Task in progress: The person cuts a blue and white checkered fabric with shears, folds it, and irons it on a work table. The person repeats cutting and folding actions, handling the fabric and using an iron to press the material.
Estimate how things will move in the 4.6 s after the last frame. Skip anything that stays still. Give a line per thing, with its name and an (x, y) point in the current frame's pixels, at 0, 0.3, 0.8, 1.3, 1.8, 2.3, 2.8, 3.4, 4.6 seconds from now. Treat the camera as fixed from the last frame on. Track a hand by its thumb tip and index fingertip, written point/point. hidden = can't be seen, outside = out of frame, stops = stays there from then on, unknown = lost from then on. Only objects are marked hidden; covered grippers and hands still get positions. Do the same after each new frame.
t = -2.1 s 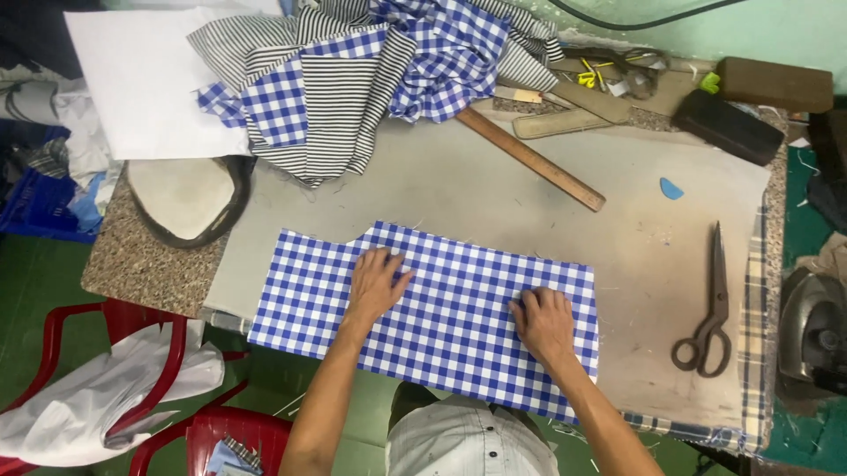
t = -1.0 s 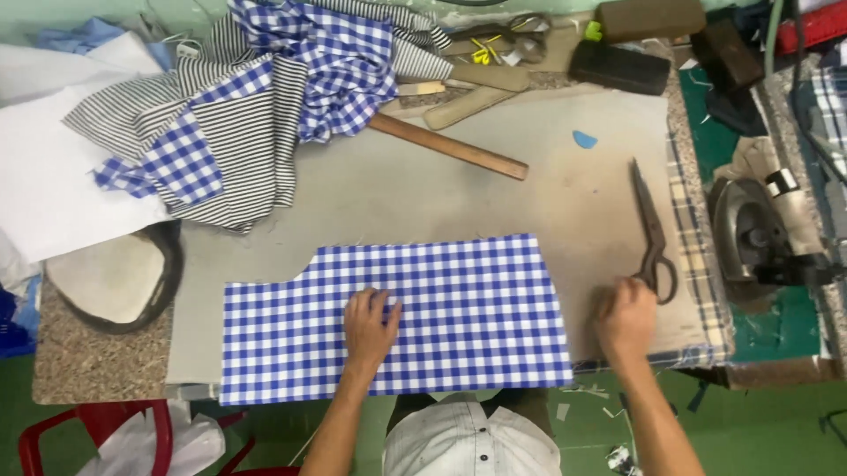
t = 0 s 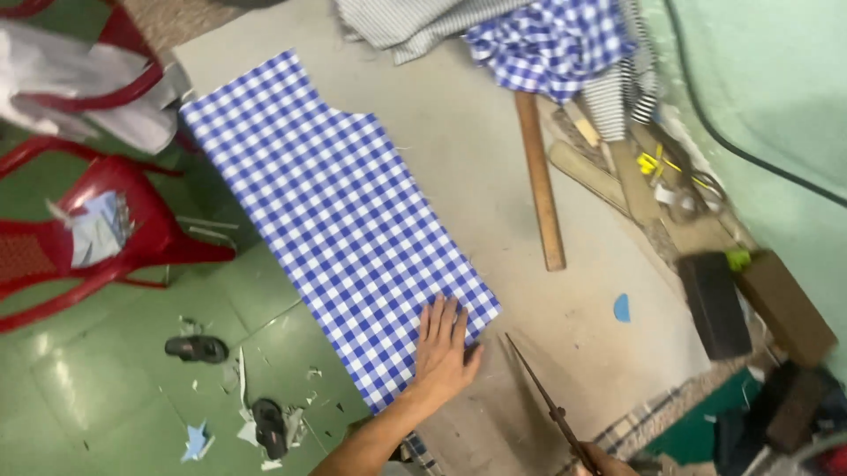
large dark tailor's shears: (557, 414) (539, 364) (544, 359) (528, 344) (528, 343) (512, 325) (499, 309) (489, 298) (464, 271)
left hand: (481, 342)/(466, 308) (490, 326)/(468, 298) (491, 322)/(488, 312) (493, 324)/(489, 314) (493, 323)/(489, 314) (494, 323)/(490, 314) (489, 322)/(486, 315) (485, 324)/(484, 317) (478, 325)/(478, 321)
right hand: (577, 458)/(568, 446) (575, 388)/(552, 405) (573, 393)/(556, 399) (552, 383)/(539, 386) (549, 381)/(538, 380) (525, 368)/(528, 370) (512, 347)/(509, 347) (504, 333)/(499, 332) (471, 304)/(477, 318)

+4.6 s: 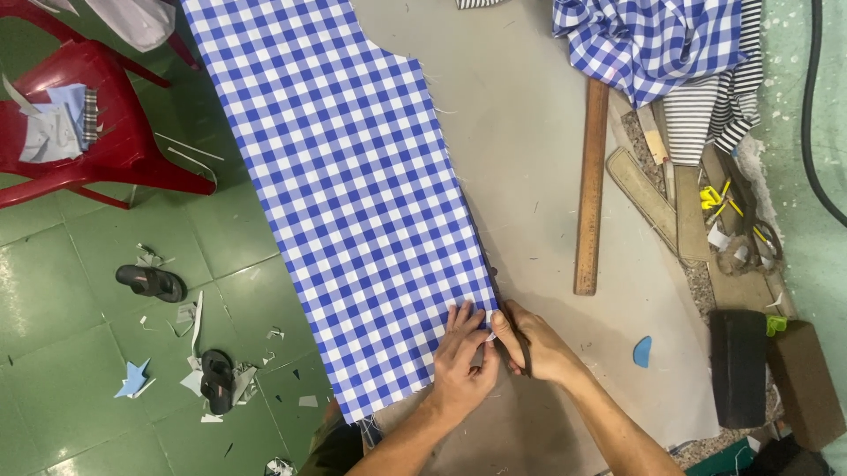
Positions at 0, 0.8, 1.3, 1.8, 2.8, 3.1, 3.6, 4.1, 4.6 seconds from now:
blue and white checkered fabric panel: (347, 201) (317, 140) (316, 129) (321, 133) (319, 130) (319, 127) (314, 125) stops
large dark tailor's shears: (494, 275) (541, 361) (509, 306) (498, 281) (477, 247) (472, 227) (468, 222) (461, 197) (459, 191)
left hand: (488, 339)/(489, 334) (340, 140)/(346, 148) (451, 217)/(442, 186) (434, 229)/(448, 196) (445, 224)/(449, 198) (446, 220)/(447, 194) (444, 215)/(444, 191) stops
right hand: (489, 315)/(485, 328) (557, 415)/(529, 410) (517, 346)/(502, 362) (520, 312)/(493, 329) (486, 280)/(473, 298) (476, 260)/(468, 277) (472, 258)/(467, 278) (458, 227)/(453, 247) (457, 219)/(455, 251)

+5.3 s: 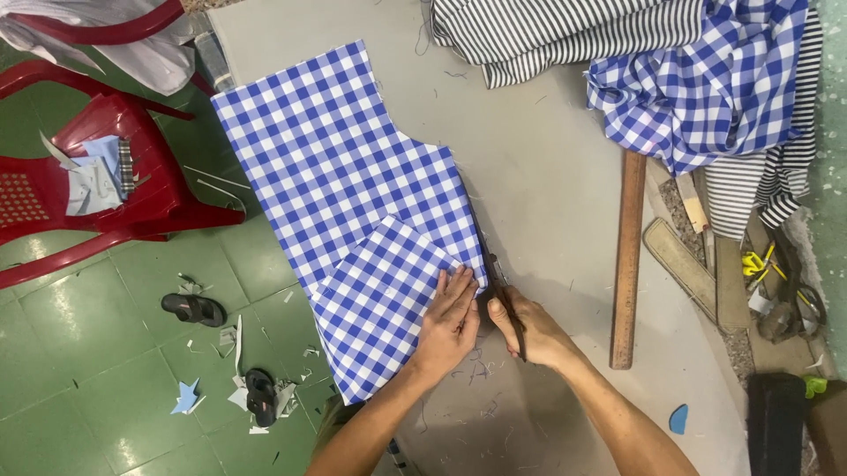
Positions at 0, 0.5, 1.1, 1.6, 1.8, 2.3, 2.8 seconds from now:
large dark tailor's shears: (492, 262) (489, 250) (487, 244) (482, 232) (485, 232) (550, 373) (575, 435)
right hand: (486, 293)/(492, 316) (492, 281)/(489, 307) (492, 272)/(489, 300) (478, 256)/(485, 286) (487, 259)/(487, 285) (519, 414)/(542, 406) (529, 458)/(563, 461)

